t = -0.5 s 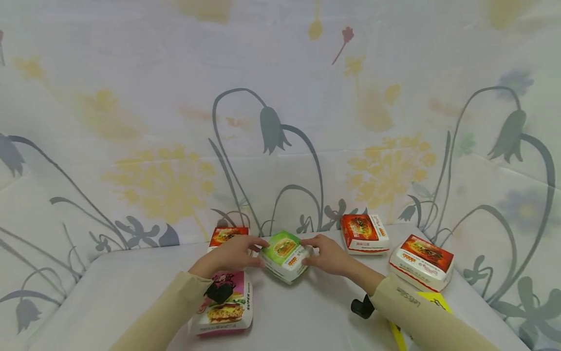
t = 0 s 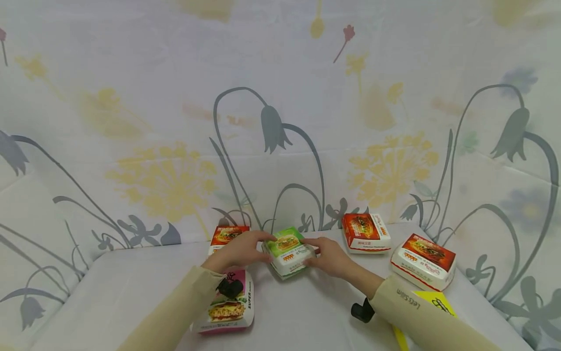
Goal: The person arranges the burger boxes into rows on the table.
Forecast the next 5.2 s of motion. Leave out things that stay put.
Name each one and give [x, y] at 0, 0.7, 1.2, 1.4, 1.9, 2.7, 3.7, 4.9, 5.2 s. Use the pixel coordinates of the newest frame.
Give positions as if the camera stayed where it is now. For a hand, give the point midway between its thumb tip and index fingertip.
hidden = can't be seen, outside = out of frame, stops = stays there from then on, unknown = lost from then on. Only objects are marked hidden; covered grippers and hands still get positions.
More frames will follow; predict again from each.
yellow burger box: [426, 319] [426, 319] [426, 319] [426, 319] [426, 319] [426, 319] [426, 316] [387, 315] [366, 312]
right hand: [305, 252] [302, 249] [302, 250] [303, 250] [318, 238] [379, 242] [431, 288] [393, 289] [373, 286]

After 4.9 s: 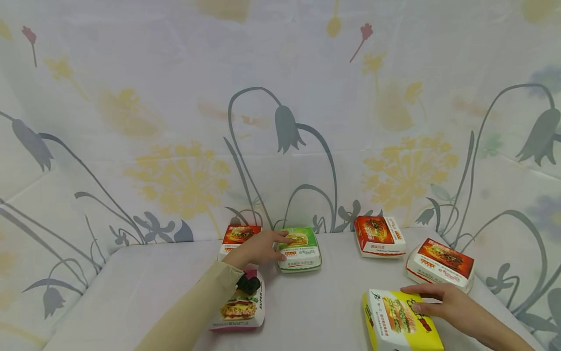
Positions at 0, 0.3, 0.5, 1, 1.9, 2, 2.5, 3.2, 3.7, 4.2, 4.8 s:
yellow burger box: [401, 322] [379, 318] [368, 316] [341, 309] [317, 302] stops
right hand: [408, 296] [387, 291] [376, 288] [349, 281] [325, 275] [325, 275] [323, 276] [329, 277] [331, 294] stops

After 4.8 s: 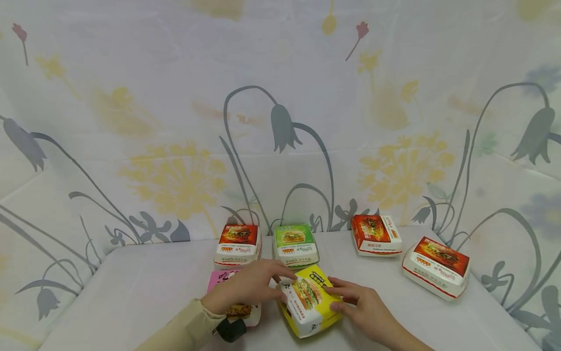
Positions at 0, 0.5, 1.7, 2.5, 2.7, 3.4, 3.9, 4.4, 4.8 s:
yellow burger box: [309, 301] [311, 302] [309, 304] [305, 302] [302, 300] stops
left hand: [296, 290] [299, 294] [298, 300] [294, 299] [292, 298] [288, 304] stops
right hand: [327, 296] [328, 291] [324, 301] [318, 298] [315, 295] [318, 289] [353, 256] [386, 225] [387, 222]

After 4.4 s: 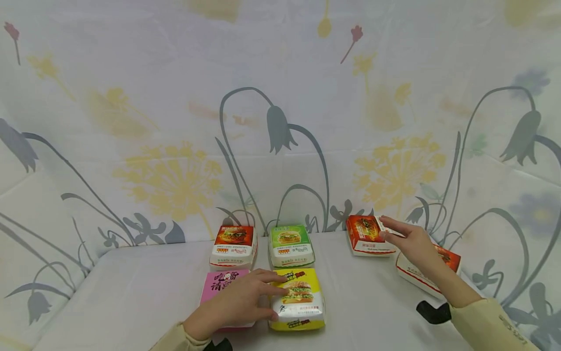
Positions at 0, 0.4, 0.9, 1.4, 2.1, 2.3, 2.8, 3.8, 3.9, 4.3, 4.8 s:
small red and white burger box: [372, 235] [372, 235] [372, 235] [369, 236] [362, 242] [357, 243] [347, 243] stops
right hand: [380, 225] [381, 222] [379, 220] [376, 223] [368, 230] [364, 231] [354, 232] [351, 232] [353, 233] [355, 238] [356, 239]

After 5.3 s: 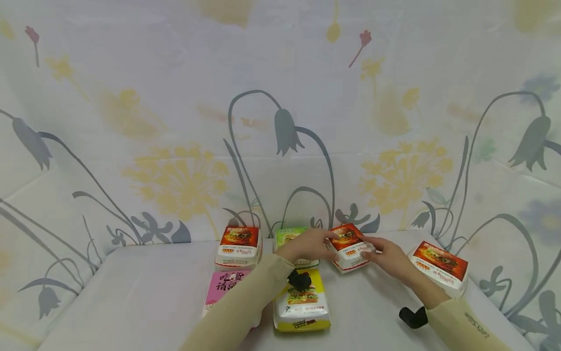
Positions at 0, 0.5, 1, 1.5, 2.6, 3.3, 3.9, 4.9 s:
large red and white burger box: [437, 269] [437, 269] [437, 269] [437, 269] [437, 269] [434, 272] [419, 280] [388, 292]
right hand: [361, 245] [362, 243] [363, 247] [365, 247] [434, 242] [440, 253] [426, 263] [397, 273]

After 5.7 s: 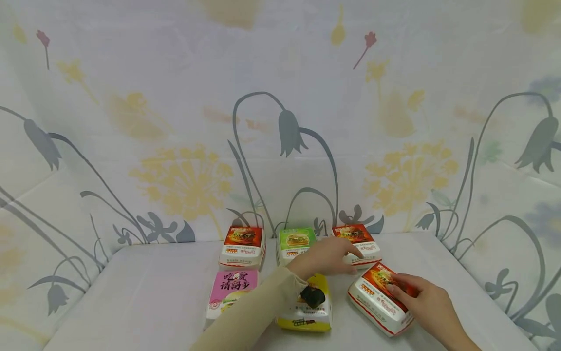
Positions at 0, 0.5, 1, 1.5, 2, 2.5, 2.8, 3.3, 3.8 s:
left hand: [362, 266] [373, 283] [371, 283] [370, 285] [374, 287] [375, 288] [376, 288] [375, 290] [372, 287]
right hand: [390, 280] [390, 280] [394, 283] [399, 288] [400, 286] [404, 287] [401, 297] stops

